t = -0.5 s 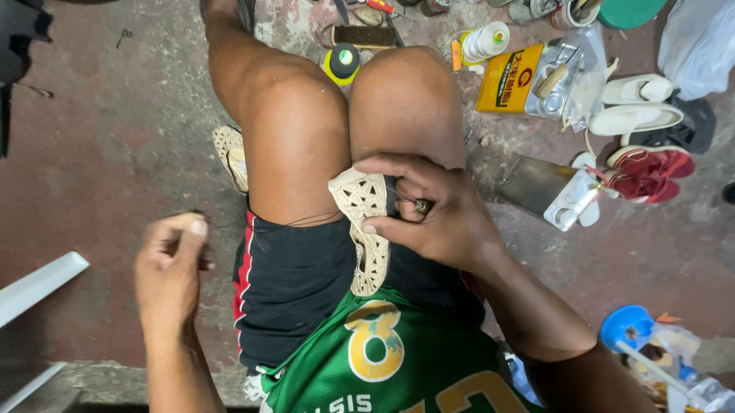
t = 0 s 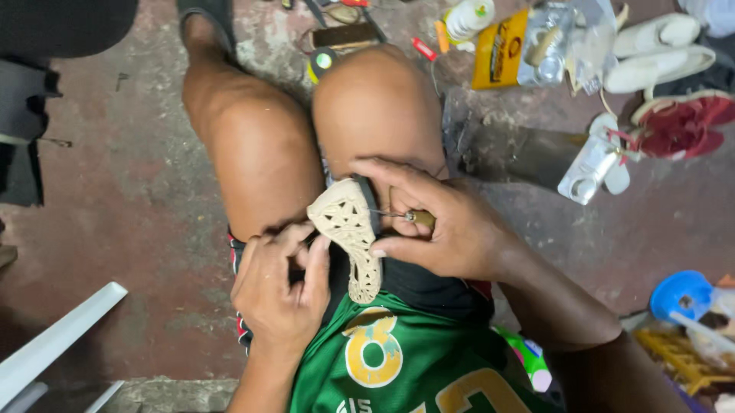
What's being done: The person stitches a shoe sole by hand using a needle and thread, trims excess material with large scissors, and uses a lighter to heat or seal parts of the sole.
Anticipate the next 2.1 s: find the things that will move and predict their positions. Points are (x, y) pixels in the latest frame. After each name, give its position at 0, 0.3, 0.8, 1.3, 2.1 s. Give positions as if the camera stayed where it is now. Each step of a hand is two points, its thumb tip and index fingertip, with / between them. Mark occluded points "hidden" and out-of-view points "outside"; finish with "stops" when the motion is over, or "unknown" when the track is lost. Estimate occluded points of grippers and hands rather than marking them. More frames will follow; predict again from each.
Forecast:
cream cutout shoe with black sole: (353, 229) (336, 232) (321, 228) (332, 226) (331, 233)
stitching awl: (413, 217) (413, 225) (375, 217) (381, 208) (406, 186)
black thread: (347, 214) (386, 199) (352, 213) (371, 195) (417, 154)
left hand: (329, 235)/(312, 221) (327, 232)/(313, 233) (310, 227)/(307, 238) (280, 235)/(275, 249) (315, 223)/(284, 250)
right hand: (381, 253)/(359, 162) (413, 270)/(394, 163) (340, 240)/(353, 196) (355, 228)/(370, 207) (400, 179)/(402, 191)

